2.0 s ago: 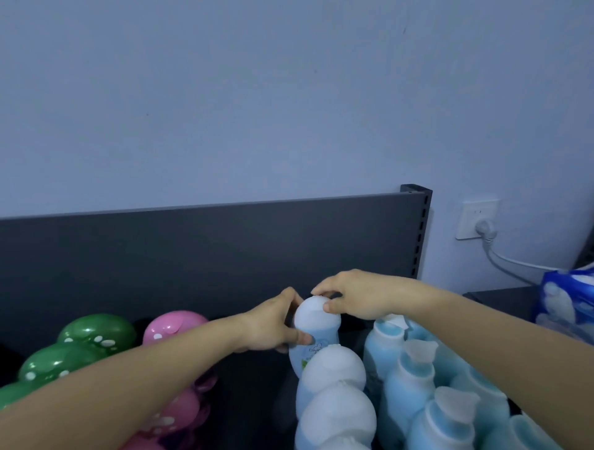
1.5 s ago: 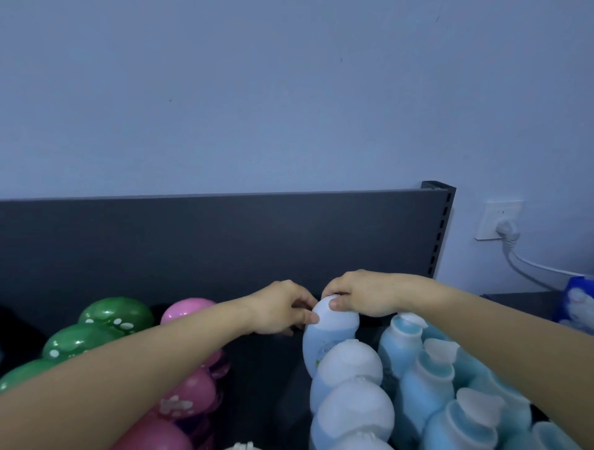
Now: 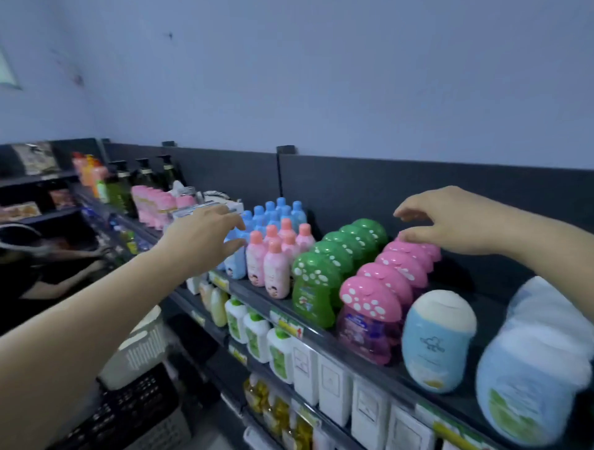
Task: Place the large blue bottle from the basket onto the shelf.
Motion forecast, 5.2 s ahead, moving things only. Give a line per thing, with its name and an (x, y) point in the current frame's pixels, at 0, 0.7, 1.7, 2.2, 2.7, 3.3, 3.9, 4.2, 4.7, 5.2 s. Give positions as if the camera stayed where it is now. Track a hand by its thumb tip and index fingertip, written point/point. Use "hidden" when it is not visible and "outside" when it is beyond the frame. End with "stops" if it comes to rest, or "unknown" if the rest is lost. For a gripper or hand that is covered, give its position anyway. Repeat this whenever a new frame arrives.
blue oval bottle with cream cap: hidden (30, 406) (30, 406) (30, 406) (30, 406) (21, 414) (2, 377) outside outside outside
blue oval bottle with cream cap: hidden (48, 383) (48, 383) (48, 383) (48, 383) (48, 383) (48, 383) (48, 383) (38, 388) (27, 392)
left hand: (247, 238)/(245, 226) outside outside outside outside outside outside outside outside outside
right hand: (394, 236)/(390, 215) (97, 298)/(103, 285) (9, 312)/(7, 310) (14, 345)/(19, 342) (18, 390)/(32, 379) (32, 425)/(34, 402) outside/(13, 365) outside (33, 398)/(45, 373) (13, 399)/(32, 388)

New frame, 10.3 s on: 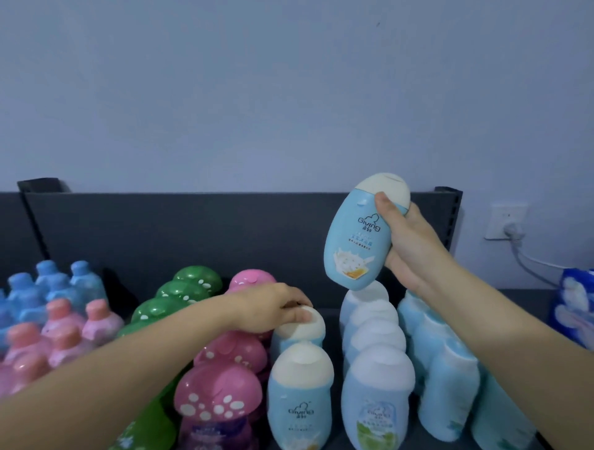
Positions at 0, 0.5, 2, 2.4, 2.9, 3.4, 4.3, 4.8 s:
blue oval bottle with cream cap: (366, 231) (340, 236) (298, 301) (302, 305) (304, 307) (302, 309) hidden hidden
left hand: (312, 315)/(313, 309) (318, 325)/(319, 317) (284, 289)/(289, 276) (279, 293)/(280, 290) (268, 309)/(275, 306) (196, 292)/(195, 286) unknown
right hand: (376, 194)/(375, 197) (348, 203)/(352, 203) (296, 292)/(292, 287) (300, 294)/(293, 296) (300, 301)/(296, 299) (278, 259)/(273, 240) unknown

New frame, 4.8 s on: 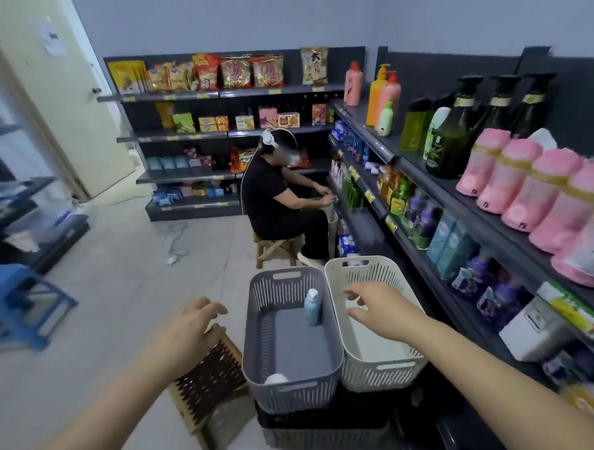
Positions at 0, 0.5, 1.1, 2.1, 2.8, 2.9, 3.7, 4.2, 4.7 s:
blue oval bottle with cream cap: (277, 379) (277, 379) (277, 379) (277, 379) (274, 383) (280, 376) (297, 289) (336, 279) outside
blue pump bottle: (313, 308) (313, 308) (309, 305) (277, 282) (231, 308) (230, 310) (242, 266) (279, 246) (402, 360)
left hand: (230, 322)/(231, 305) (246, 298)/(247, 286) (259, 283)/(265, 271) (275, 292)/(277, 265) (239, 313)/(235, 290) (239, 315)/(233, 291) (252, 259)/(247, 255) (280, 228)/(288, 233) (398, 371)/(415, 361)
right hand: (347, 308)/(341, 290) (319, 279)/(318, 274) (306, 293)/(315, 285) (286, 263)/(291, 256) (273, 382)/(270, 371) (277, 368)/(275, 359) (308, 270)/(311, 265) (357, 252)/(364, 253) outside

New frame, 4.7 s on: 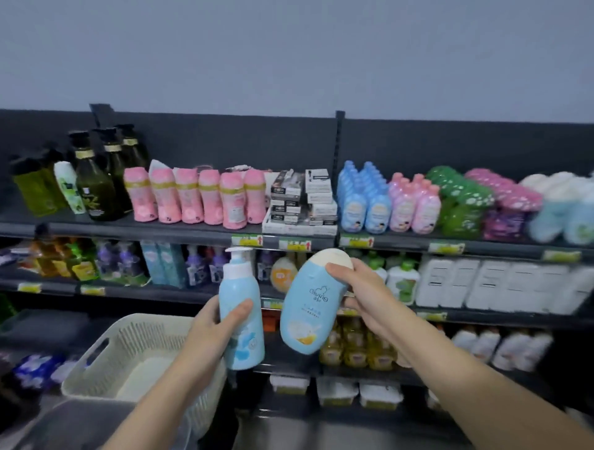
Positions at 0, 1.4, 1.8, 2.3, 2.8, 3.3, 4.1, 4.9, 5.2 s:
blue oval bottle with cream cap: (315, 302) outside (550, 135) (508, 174) (508, 182) (513, 181) (519, 177) stops
blue pump bottle: (240, 312) (560, 107) (523, 118) (516, 134) (519, 144) (527, 137) outside outside outside
left hand: (254, 300)/(247, 301) (570, 98)/(548, 97) (526, 107)/(515, 110) (513, 126)/(504, 126) (516, 138)/(504, 135) (525, 131)/(512, 128) outside/(589, 102) outside outside
right hand: (326, 263)/(327, 261) outside (566, 116)/(568, 112) (509, 162)/(508, 157) (512, 176)/(503, 173) (517, 172)/(505, 174) outside outside outside

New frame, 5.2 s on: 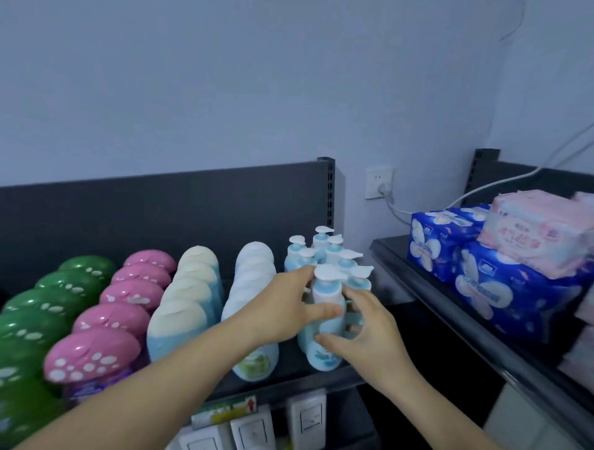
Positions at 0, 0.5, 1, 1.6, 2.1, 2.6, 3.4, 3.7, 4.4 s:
blue pump bottle: (325, 320) (326, 338) (327, 335) (326, 333) (321, 321) (316, 316) (314, 320) (316, 322) (320, 324)
blue pump bottle: (304, 334) (306, 321) (307, 305) (304, 311) (301, 306) (298, 299) (292, 291) (302, 297) (302, 297)
left hand: (343, 308)/(335, 288) (346, 318)/(321, 300) (303, 278)/(308, 260) (314, 289)/(317, 269) (306, 280)/(316, 259) (301, 275)/(313, 255) (304, 272)/(310, 256) (305, 258)/(310, 250) (330, 300)/(331, 272)
right hand: (314, 341)/(325, 287) (322, 301)/(307, 277) (324, 337)/(312, 273) (325, 339)/(312, 273) (320, 327)/(306, 267) (315, 317)/(301, 261) (315, 323)/(301, 261) (322, 298)/(310, 249) (355, 303)/(341, 263)

